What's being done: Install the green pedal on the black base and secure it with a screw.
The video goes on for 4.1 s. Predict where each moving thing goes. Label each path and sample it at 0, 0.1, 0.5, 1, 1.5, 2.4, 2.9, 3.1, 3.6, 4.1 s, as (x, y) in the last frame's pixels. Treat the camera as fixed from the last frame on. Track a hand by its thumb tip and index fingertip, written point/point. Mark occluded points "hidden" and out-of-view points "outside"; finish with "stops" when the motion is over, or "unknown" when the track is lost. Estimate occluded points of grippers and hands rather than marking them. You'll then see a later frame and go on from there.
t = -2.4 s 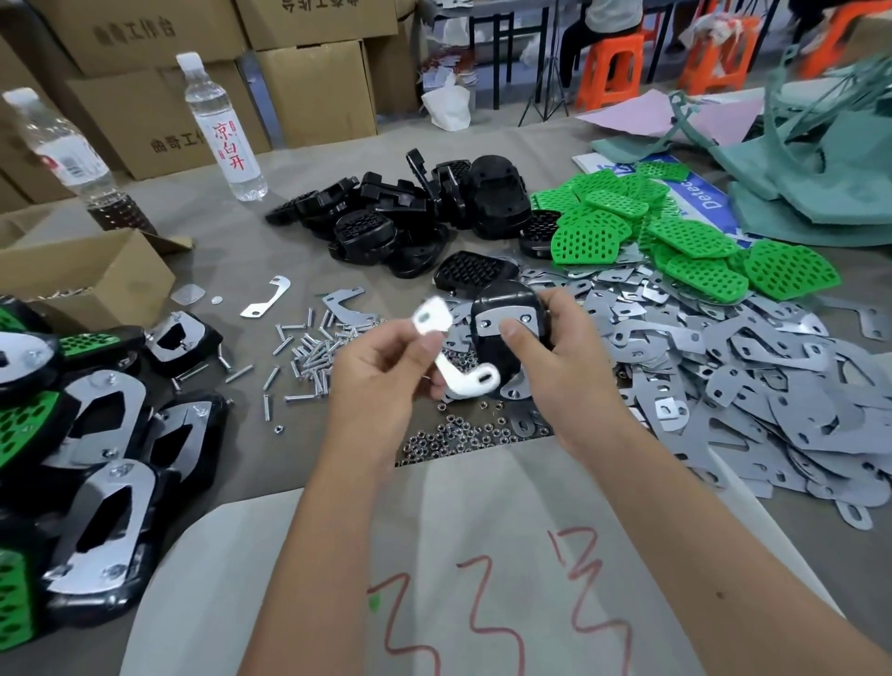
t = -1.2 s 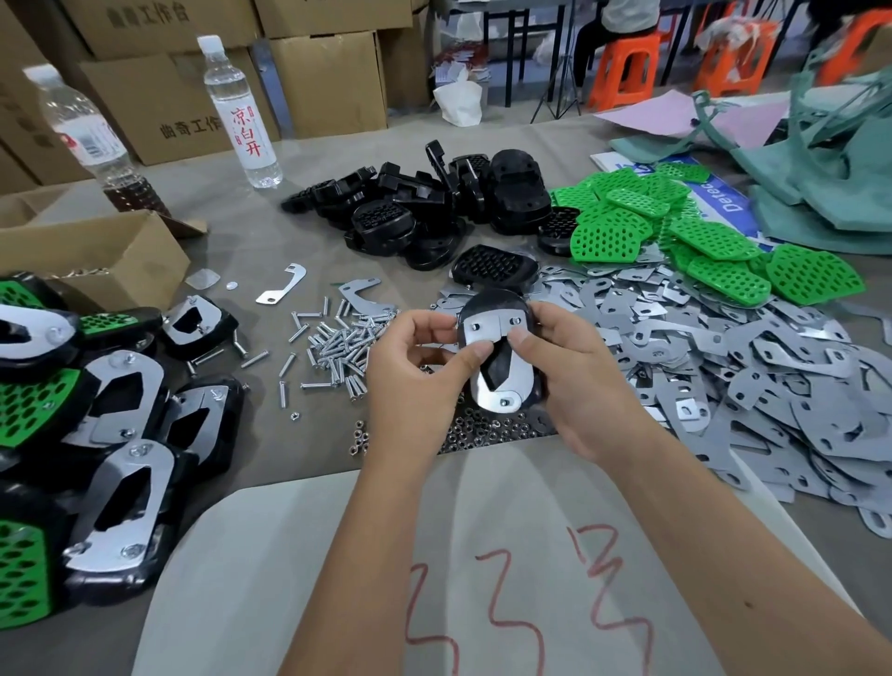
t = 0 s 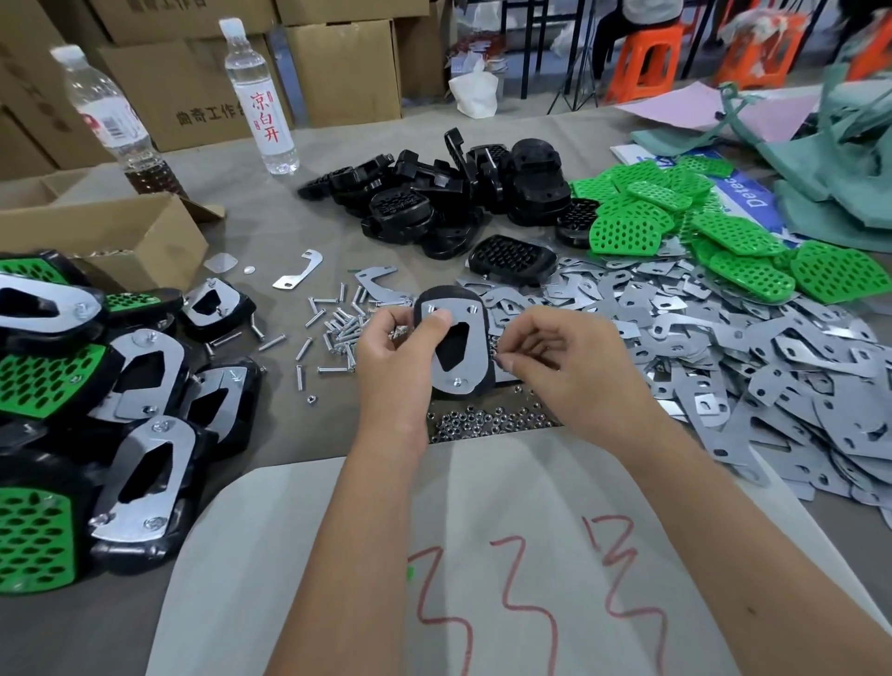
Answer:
black pedal assembly with metal plate: (454, 342) (458, 343) (476, 352) (477, 355) (479, 359) (470, 350) (442, 342) (456, 343) (474, 360) (487, 374)
curved silver metal bracket: (442, 355) (447, 357) (466, 371) (466, 373) (468, 377) (459, 367) (433, 358) (444, 361) (455, 370) (468, 392)
left hand: (452, 313)/(435, 328) (461, 315)/(440, 327) (479, 322)/(458, 332) (482, 327)/(467, 328) (483, 328)/(468, 331) (463, 320)/(451, 333) (439, 312)/(427, 326) (459, 310)/(427, 335) (469, 345)/(467, 324) (483, 353)/(486, 329)
right hand: (505, 362)/(504, 358) (504, 365)/(503, 351) (502, 337)/(514, 322) (504, 340)/(501, 327) (505, 342)/(503, 333) (516, 306)/(492, 326) (505, 336)/(545, 391) (513, 397)/(519, 382) (536, 319)/(537, 305) (508, 341)/(503, 322)

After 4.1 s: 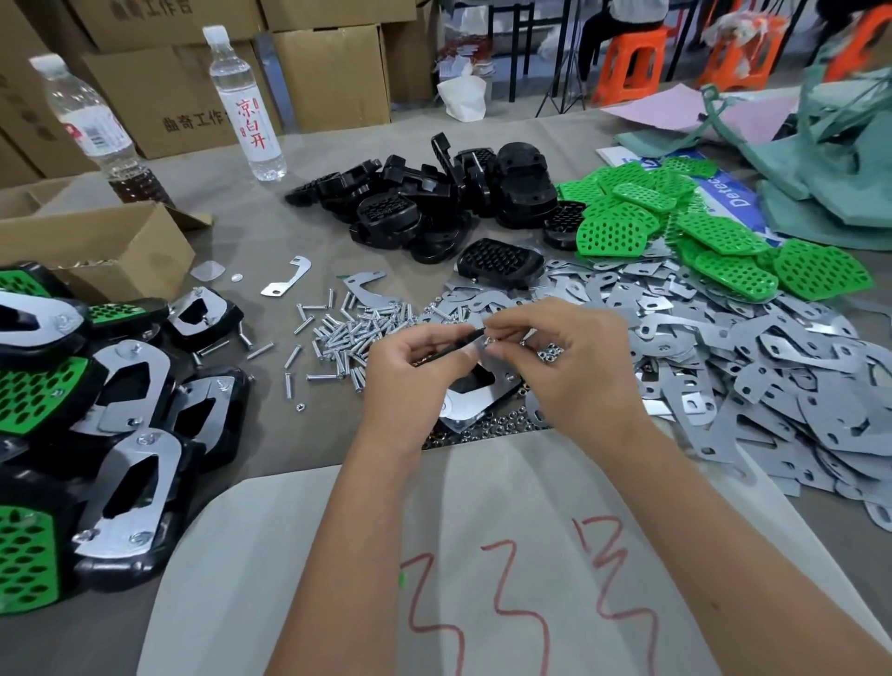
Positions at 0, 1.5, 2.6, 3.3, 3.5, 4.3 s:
black pedal assembly with metal plate: (477, 378) (476, 368) (439, 335) (441, 337) (442, 334) (416, 330)
curved silver metal bracket: (457, 396) (455, 384) (433, 346) (434, 348) (436, 345) (412, 342)
left hand: (472, 357)/(474, 332) (464, 347)/(466, 328) (433, 326)/(423, 321) (435, 331)/(426, 326) (437, 328)/(431, 327) (411, 329)/(399, 329)
right hand: (497, 344)/(491, 326) (524, 296)/(479, 321) (475, 355)/(473, 352) (463, 367)/(476, 363) (460, 360)/(478, 351) (504, 312)/(486, 370)

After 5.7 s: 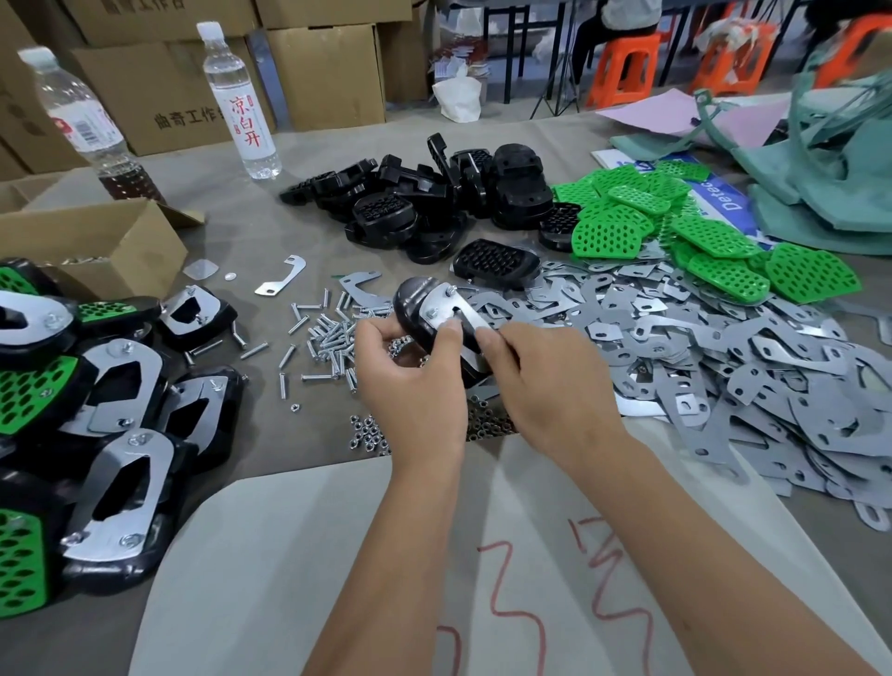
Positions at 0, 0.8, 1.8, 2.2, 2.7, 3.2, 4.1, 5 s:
black pedal assembly with metal plate: (443, 328) (470, 358) (488, 376) (492, 376) (495, 381) (501, 373) (218, 328) outside
curved silver metal bracket: (443, 323) (463, 373) (477, 387) (482, 386) (485, 391) (494, 391) (213, 328) outside
left hand: (447, 320)/(415, 332) (475, 338)/(447, 341) (477, 346)/(490, 329) (484, 340)/(493, 341) (484, 340)/(493, 342) (493, 338)/(502, 335) (196, 331)/(179, 331) (270, 333)/(255, 299)
right hand: (487, 325)/(510, 367) (491, 332)/(504, 339) (495, 324)/(501, 336) (502, 316)/(509, 334) (498, 314)/(511, 335) (505, 309)/(515, 330) (237, 386)/(252, 310) (453, 277)/(469, 257)

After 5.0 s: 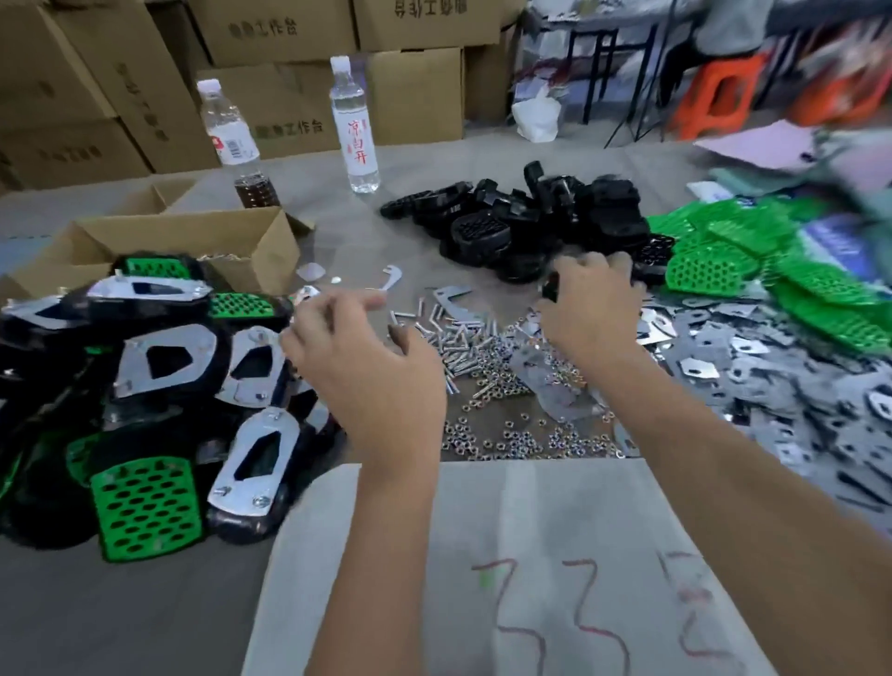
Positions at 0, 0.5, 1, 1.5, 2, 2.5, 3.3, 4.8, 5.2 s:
black honeycomb pedal base: (585, 283) (628, 340) (608, 337) (527, 360) (533, 367) (559, 367) (542, 370) stops
green perforated pedal plate: (708, 269) (708, 269) (706, 276) (565, 369) (553, 377) (574, 366) (557, 370) stops
left hand: (393, 337)/(384, 306) (621, 312)/(606, 321) (592, 317)/(594, 322) (515, 348)/(516, 329) (507, 338)/(506, 359) (514, 334)/(507, 370) (543, 373)/(508, 368) (570, 383)/(529, 356) (576, 373)/(541, 351)
right hand: (544, 299)/(560, 281) (627, 321)/(615, 292) (736, 251)/(736, 290) (568, 361)/(570, 358) (556, 365)/(588, 361) (570, 350)/(595, 347) (560, 360)/(608, 343) (587, 361)/(560, 346) (595, 357)/(563, 343)

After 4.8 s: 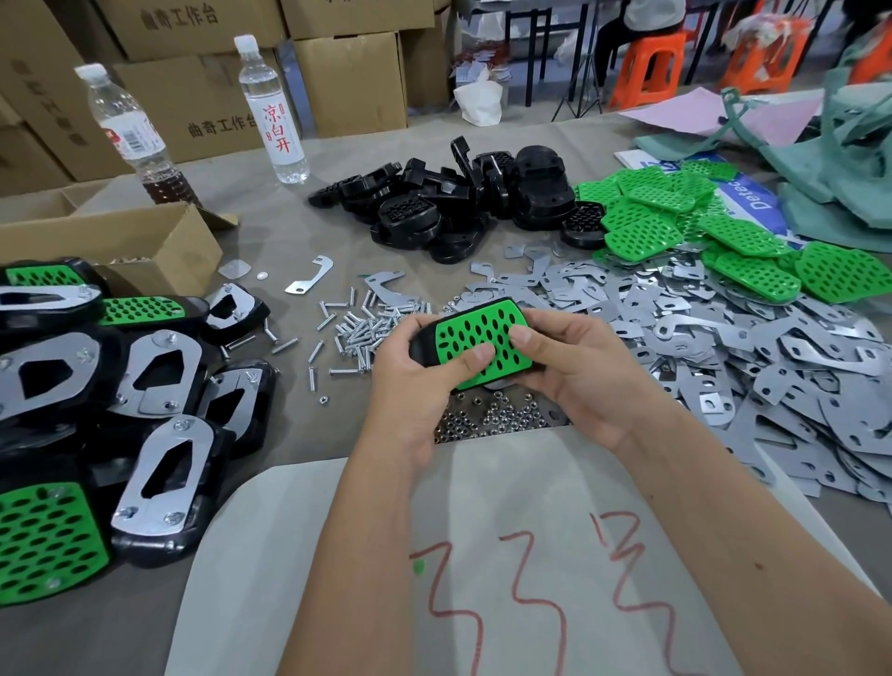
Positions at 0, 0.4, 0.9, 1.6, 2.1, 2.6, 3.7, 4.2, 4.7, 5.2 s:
black honeycomb pedal base: (471, 346) (471, 344) (483, 332) (498, 332) (308, 327) (402, 346) (430, 346) (427, 334) (427, 339) (332, 345)
green perforated pedal plate: (484, 344) (482, 343) (496, 329) (509, 337) (321, 333) (410, 360) (440, 362) (438, 350) (438, 355) (344, 355)
left hand: (498, 357)/(458, 334) (498, 345)/(467, 327) (466, 335)/(471, 320) (470, 342)/(469, 331) (261, 326)/(282, 329) (362, 306)/(377, 324) (423, 296)/(423, 321) (413, 287)/(413, 308) (416, 290)/(413, 317) (324, 297)/(315, 330)
right hand: (512, 332)/(488, 321) (518, 327)/(490, 317) (527, 323)/(502, 317) (524, 319)/(520, 324) (397, 358)/(409, 322) (464, 330)/(458, 329) (472, 327)/(474, 341) (462, 309)/(467, 323) (456, 317)/(475, 350) (407, 372)/(414, 360)

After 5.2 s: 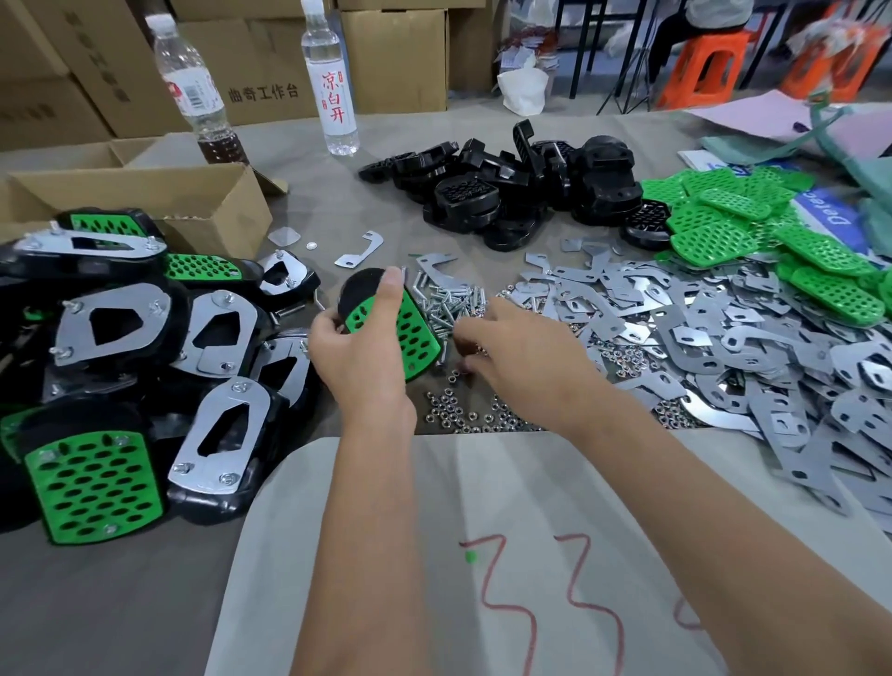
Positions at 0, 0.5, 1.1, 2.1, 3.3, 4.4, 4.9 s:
black honeycomb pedal base: (389, 322) (442, 321) (526, 341) (515, 300) (527, 298) (383, 306) (403, 308)
green perforated pedal plate: (400, 333) (449, 335) (527, 359) (528, 304) (534, 309) (399, 309) (418, 311)
silver screw: hidden (520, 320) (521, 309) (535, 308) (539, 314) hidden hidden
left hand: (387, 272)/(372, 305) (462, 282)/(438, 298) (512, 323)/(526, 285) (511, 312)/(520, 261) (515, 326)/(531, 274) (372, 294)/(362, 284) (394, 293)/(381, 284)
right hand: (461, 357)/(467, 346) (543, 326)/(530, 316) (535, 321)/(536, 315) (547, 325)/(542, 319) (545, 315)/(544, 327) (424, 352)/(455, 338) (469, 337)/(484, 355)

